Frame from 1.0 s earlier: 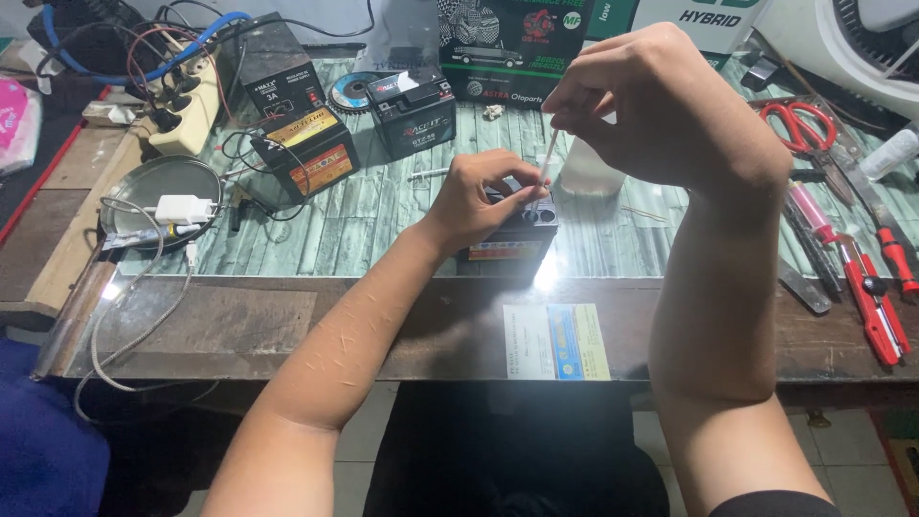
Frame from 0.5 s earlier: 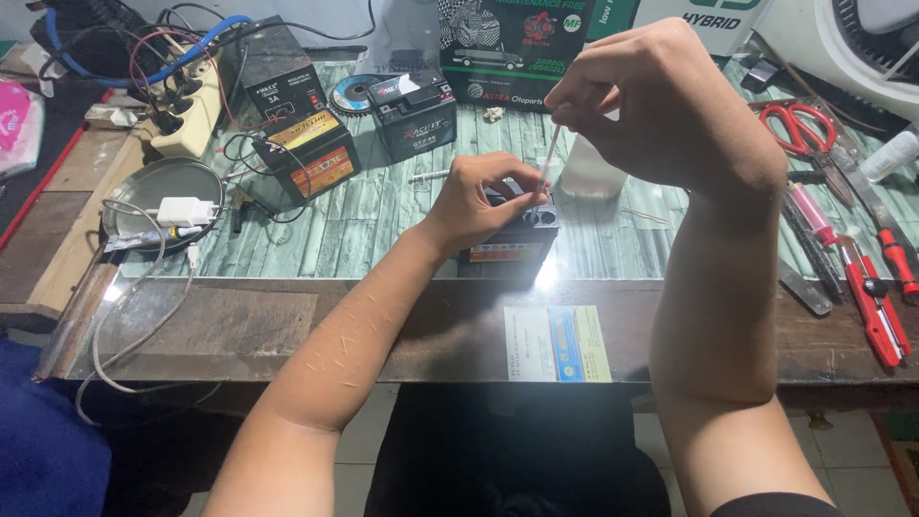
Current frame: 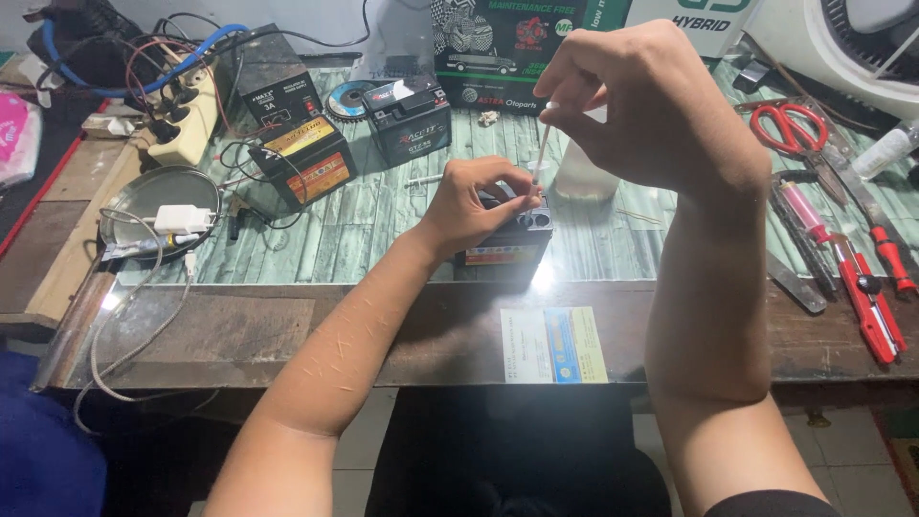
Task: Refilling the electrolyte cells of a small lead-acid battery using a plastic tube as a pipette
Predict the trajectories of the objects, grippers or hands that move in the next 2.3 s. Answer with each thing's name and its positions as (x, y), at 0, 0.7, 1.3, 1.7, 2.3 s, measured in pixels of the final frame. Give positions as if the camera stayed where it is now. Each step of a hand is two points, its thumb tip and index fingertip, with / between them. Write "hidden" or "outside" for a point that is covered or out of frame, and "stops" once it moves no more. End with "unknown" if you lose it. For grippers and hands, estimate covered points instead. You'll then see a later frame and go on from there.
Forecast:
thin clear plastic pipette tube: (543, 148) (541, 133) (540, 135) (527, 101) (678, 26)
left hand: (540, 201)/(536, 193) (540, 201)/(537, 193) (537, 201)/(532, 197) (503, 171)/(503, 129) (425, 142)/(427, 144)
right hand: (550, 115)/(552, 104) (540, 101)/(576, 50) (535, 173)/(550, 125) (516, 120)/(538, 88) outside

